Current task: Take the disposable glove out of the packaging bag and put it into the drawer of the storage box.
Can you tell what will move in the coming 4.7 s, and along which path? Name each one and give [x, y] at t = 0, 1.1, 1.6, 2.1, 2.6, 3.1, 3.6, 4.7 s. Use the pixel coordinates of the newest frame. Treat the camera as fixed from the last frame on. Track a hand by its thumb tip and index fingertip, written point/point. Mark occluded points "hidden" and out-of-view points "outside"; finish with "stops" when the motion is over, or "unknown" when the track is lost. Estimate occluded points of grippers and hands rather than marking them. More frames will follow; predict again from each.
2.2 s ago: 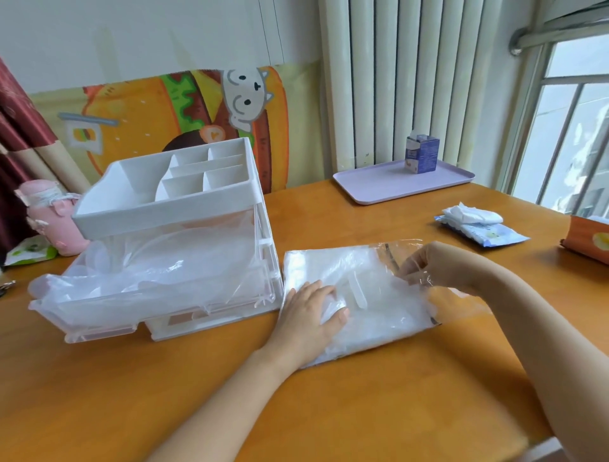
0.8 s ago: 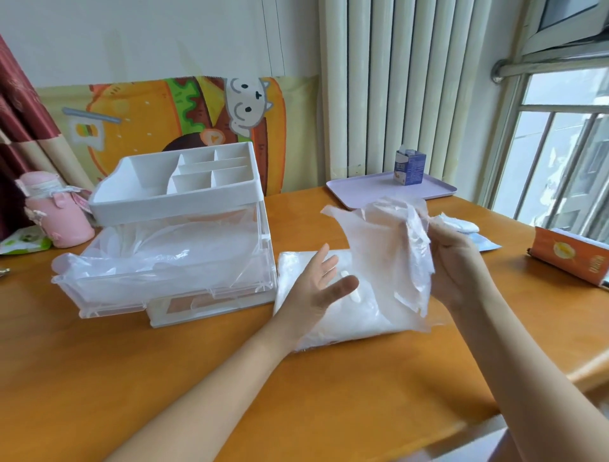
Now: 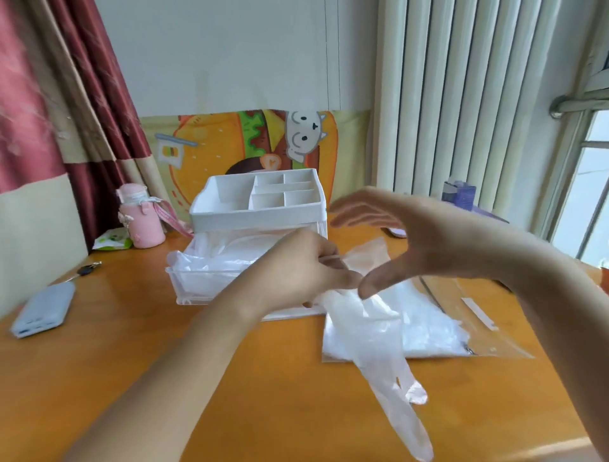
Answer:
clear disposable plastic glove: [373, 333] [242, 228] [252, 260] [271, 257] [265, 261] [255, 267] [253, 270] [247, 256]
left hand: [361, 277]/[330, 283] [251, 188]/[246, 194] [268, 213]/[264, 222] [269, 272]/[271, 245] [259, 271]/[267, 240] [254, 266]/[245, 254] [213, 276]/[250, 249] [410, 303]/[400, 311]
right hand: [354, 293]/[324, 220] [278, 203]/[290, 200] [288, 227]/[296, 213] [286, 237]/[294, 217] [264, 275]/[271, 257] [250, 273]/[272, 258] [264, 283]/[276, 248] [442, 266]/[456, 288]

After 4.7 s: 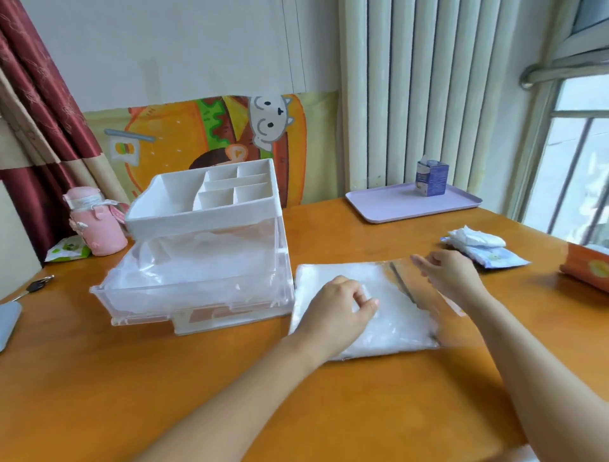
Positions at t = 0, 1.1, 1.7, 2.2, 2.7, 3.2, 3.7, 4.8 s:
clear disposable plastic glove: hidden hidden [432, 268] [422, 253] [406, 287] [324, 335] [211, 227] [176, 252]
left hand: [376, 298]/[366, 308] [354, 303]/[338, 284] [352, 304]/[336, 284] [370, 262]/[394, 281] [378, 257]/[383, 256] [336, 271]/[329, 272] [193, 220]/[196, 223] [162, 178]/[156, 184]
right hand: [411, 253]/[427, 276] [400, 308]/[392, 302] [460, 233]/[458, 223] [428, 204]/[426, 182] [446, 229]/[447, 211] [311, 258]/[315, 229] [256, 175]/[271, 173] [238, 248]/[250, 238]

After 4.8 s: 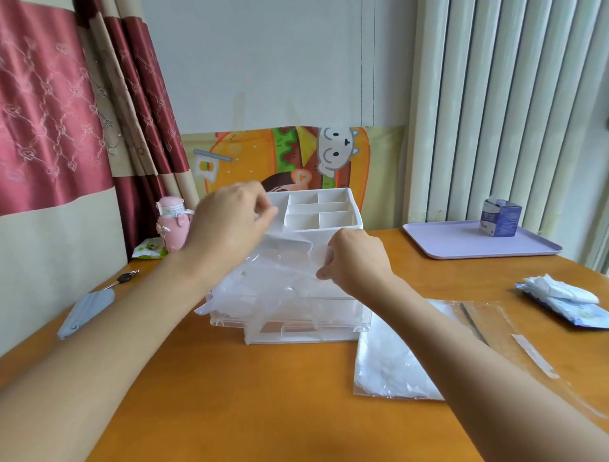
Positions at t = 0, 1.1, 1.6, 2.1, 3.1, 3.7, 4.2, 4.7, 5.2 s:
clear disposable plastic glove: [271, 267] [289, 286] [295, 285] [292, 283] [287, 278] stops
clear disposable plastic glove: hidden hidden hidden hidden hidden hidden hidden [512, 332] [530, 308]
clear packaging bag of gloves: [419, 352] [419, 352] [419, 352] [419, 352] [419, 352] [433, 348] [434, 354] [440, 353] [445, 350]
left hand: [273, 201]/[264, 206] [265, 289]/[278, 266] [249, 299]/[285, 266] [246, 284]/[276, 258] [465, 331]/[451, 330] [422, 346]/[404, 317] [416, 343]/[404, 320] [416, 342]/[403, 320] [430, 339]/[414, 314]
right hand: [320, 269]/[332, 261] [307, 318]/[313, 274] [330, 314]/[317, 266] [335, 308]/[319, 264] [476, 314]/[503, 339] [491, 322]/[466, 320] [475, 329]/[473, 342] [518, 294]/[514, 293] [541, 259]/[547, 258]

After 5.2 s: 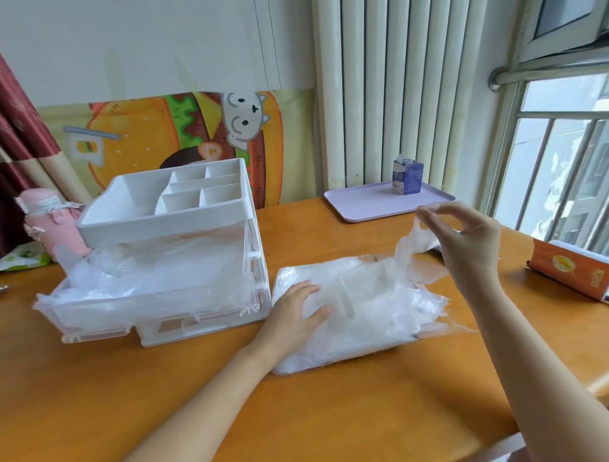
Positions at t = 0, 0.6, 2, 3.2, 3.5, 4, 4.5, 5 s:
clear disposable plastic glove: [411, 259] [362, 264] [378, 212] [151, 253] [169, 271] [180, 276] [175, 275] [187, 275]
clear packaging bag of gloves: [354, 310] [342, 316] stops
left hand: [332, 304]/[321, 281] [345, 252]/[348, 259] [358, 218]/[365, 222] [83, 208]/[73, 216] [173, 251]/[182, 245] [180, 291]/[199, 256] [152, 293]/[179, 239] [158, 299]/[187, 246]
right hand: [417, 211]/[422, 210] [337, 229]/[335, 221] [371, 118]/[383, 165] [212, 224]/[216, 224] [212, 229]/[219, 230] [203, 249]/[177, 254] [197, 310]/[209, 258] [222, 296]/[197, 250]

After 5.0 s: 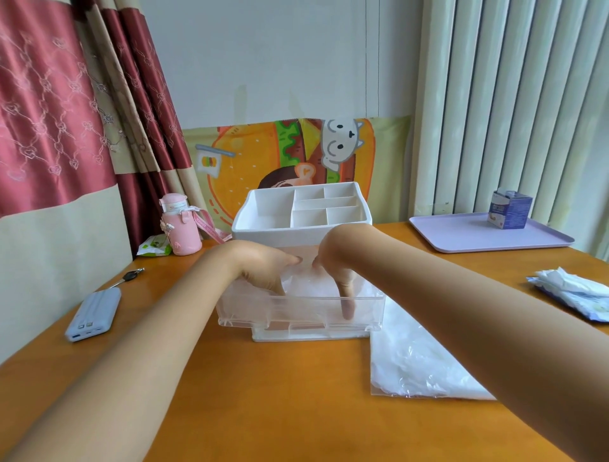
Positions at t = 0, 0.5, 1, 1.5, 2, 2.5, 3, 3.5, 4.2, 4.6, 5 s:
clear disposable plastic glove: hidden hidden hidden [535, 346] [539, 315] [559, 309] [536, 271] [501, 273] [389, 246] [316, 269] [273, 262]
clear packaging bag of gloves: [428, 354] [428, 354] [428, 354] [449, 344] [450, 345] [439, 348] stops
left hand: [284, 301]/[304, 257] [333, 220]/[336, 228] [519, 347]/[490, 356] [458, 341]/[441, 320] [457, 342]/[440, 321] [549, 301]/[532, 303] [502, 241]/[513, 239] [463, 189]/[478, 194] [331, 131]/[348, 135] [230, 177]/[253, 192] [248, 237]/[264, 241]
right hand: [343, 309]/[314, 262] [365, 239]/[376, 244] [518, 282]/[543, 305] [532, 325]/[531, 326] [564, 277]/[547, 284] [607, 269]/[568, 280] [572, 277]/[549, 278] [544, 301]/[545, 306] [432, 270]/[399, 297] [364, 269]/[320, 218] [304, 243]/[246, 180]

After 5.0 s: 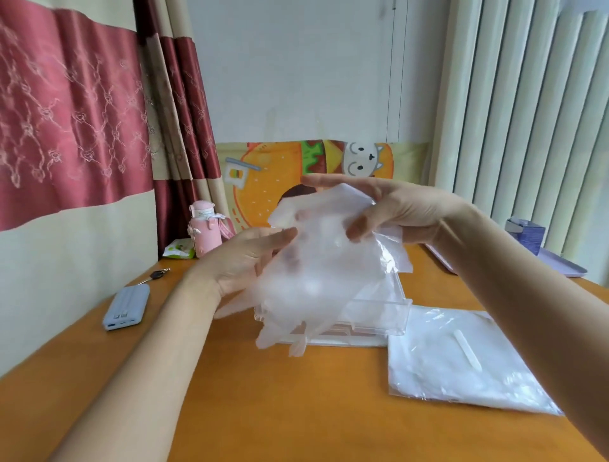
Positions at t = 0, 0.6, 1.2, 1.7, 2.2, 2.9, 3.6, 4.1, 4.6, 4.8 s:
clear disposable plastic glove: [319, 262] [317, 271] [322, 274] [335, 289] [322, 291] [328, 290] [322, 288] [289, 281] stops
left hand: [304, 238]/[307, 245] [310, 231]/[302, 229] [329, 222]/[336, 220] [335, 298]/[347, 291] [309, 300]/[313, 262] [327, 301]/[342, 266] [304, 307]/[303, 274] [437, 273]/[402, 297] [525, 374]/[507, 347] [506, 370]/[474, 332]
right hand: [348, 247]/[299, 191] [348, 231]/[353, 229] [361, 249]/[360, 236] [355, 270]/[336, 269] [342, 319]/[350, 282] [331, 305]/[340, 287] [339, 311]/[345, 278] [429, 249]/[463, 279] [546, 334]/[563, 338] [527, 350]/[534, 320]

